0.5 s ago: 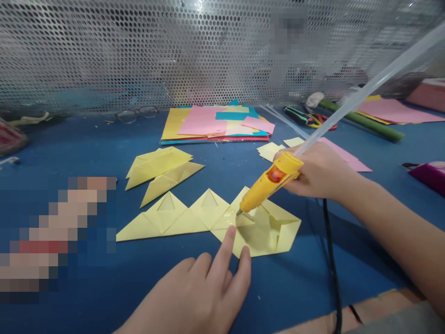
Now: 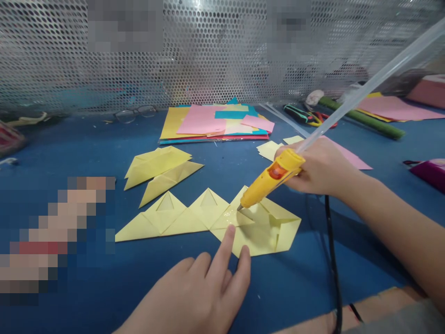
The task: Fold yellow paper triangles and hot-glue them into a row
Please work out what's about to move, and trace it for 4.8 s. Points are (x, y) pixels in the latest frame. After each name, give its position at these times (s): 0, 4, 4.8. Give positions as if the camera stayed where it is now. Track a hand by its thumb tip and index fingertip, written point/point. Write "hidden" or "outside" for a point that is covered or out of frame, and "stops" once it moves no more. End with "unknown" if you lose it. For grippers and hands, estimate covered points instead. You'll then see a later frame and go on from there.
yellow hot glue gun: (275, 176) (269, 189) (268, 166)
right hand: (278, 169)/(280, 172) (271, 180)/(274, 181) (261, 178)/(278, 172)

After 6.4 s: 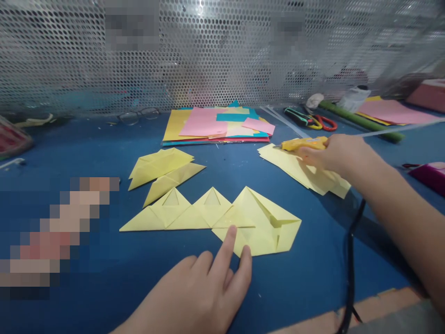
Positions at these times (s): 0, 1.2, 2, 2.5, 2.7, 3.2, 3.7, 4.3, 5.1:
yellow hot glue gun: (306, 147) (312, 155) stops
left hand: (221, 276)/(246, 253) (215, 245)/(224, 261) (206, 217)/(218, 213) (205, 216)/(212, 214) (205, 217)/(208, 219) (208, 220)/(212, 216) (209, 219)/(213, 214) (208, 223)/(237, 221) (182, 261)/(232, 221)
right hand: (298, 149)/(322, 150) (245, 271)/(258, 236) (247, 234)/(248, 239) (245, 218)/(249, 228) (246, 217)/(248, 226) (242, 207)/(241, 214) (238, 204)/(252, 210) (245, 209)/(253, 203) (257, 209)/(232, 210)

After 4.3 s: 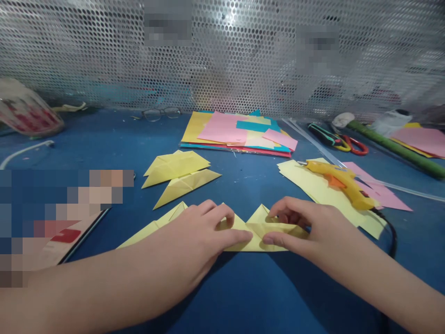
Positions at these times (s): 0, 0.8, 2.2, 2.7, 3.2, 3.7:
row of joined yellow paper triangles: (220, 232) (219, 231) (218, 231) (216, 234) (209, 251) (216, 246)
left hand: (221, 242)/(253, 246) (187, 279)/(246, 243) (228, 280)/(242, 248) (106, 254)/(167, 220) unknown
right hand: (263, 233)/(272, 227) (278, 235)/(248, 231) (265, 279)/(237, 245) (270, 251)/(248, 215) (277, 263)/(260, 260) (285, 262)/(256, 252)

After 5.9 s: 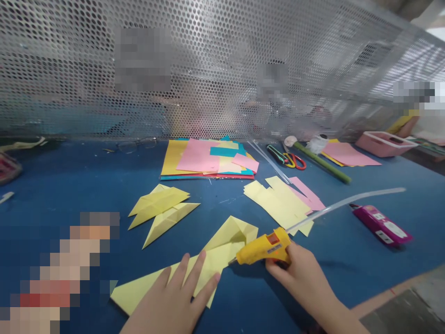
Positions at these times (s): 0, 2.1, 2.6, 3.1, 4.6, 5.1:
right hand: (274, 255)/(277, 263) (271, 252)/(271, 255) (270, 251)/(271, 255) (272, 249)/(273, 257) (270, 251)/(268, 252) (272, 249)/(272, 256)

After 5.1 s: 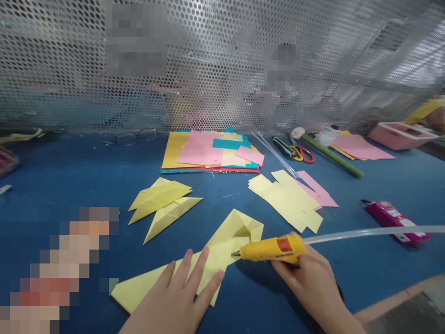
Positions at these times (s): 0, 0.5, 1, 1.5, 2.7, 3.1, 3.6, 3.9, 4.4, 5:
yellow hot glue gun: (273, 249) (276, 252) (304, 208) (299, 199) (302, 203) (302, 203) (302, 203) (302, 203) (302, 203) (307, 179)
row of joined yellow paper triangles: (197, 268) (197, 268) (197, 268) (197, 268) (193, 274) (196, 273) (194, 272) (195, 278) (199, 280) (199, 282)
right hand: (281, 249)/(280, 255) (281, 251)/(284, 258) (297, 219)/(314, 233) (304, 209)/(306, 200) (270, 262)/(226, 252) (269, 266)/(226, 256) (289, 272)/(250, 243) (288, 274)/(260, 241) (309, 230)/(314, 212) (311, 194)/(315, 190)

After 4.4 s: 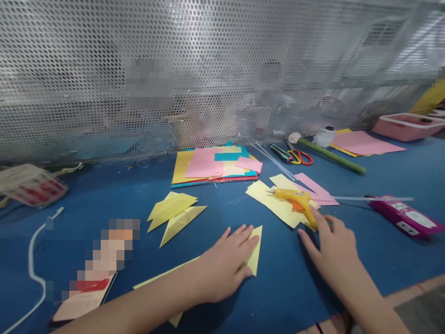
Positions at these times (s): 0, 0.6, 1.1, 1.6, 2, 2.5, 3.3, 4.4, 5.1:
yellow hot glue gun: (298, 202) (299, 181) (290, 186) stops
row of joined yellow paper triangles: (205, 273) (206, 276) (200, 264) (201, 266) (201, 266) (199, 269) (178, 263) (181, 273) (182, 272)
folded yellow paper triangle: (180, 223) (180, 223) (180, 223) (184, 223) (198, 212) (247, 235) (266, 249) (247, 248) (247, 248)
left hand: (258, 277)/(262, 244) (240, 280)/(236, 262) (227, 253)/(221, 241) (186, 213)/(181, 204) (201, 212)/(196, 204) (247, 237)/(244, 220) (197, 261)/(232, 236) (191, 274)/(223, 274) (191, 279)/(224, 278)
right hand: (302, 226)/(307, 210) (304, 194)/(308, 190) (292, 196)/(297, 189) (294, 192)/(301, 187) (293, 192)/(292, 188) (259, 239)/(255, 241) (288, 251)/(276, 254) (263, 247)/(239, 251) (261, 251)/(238, 252)

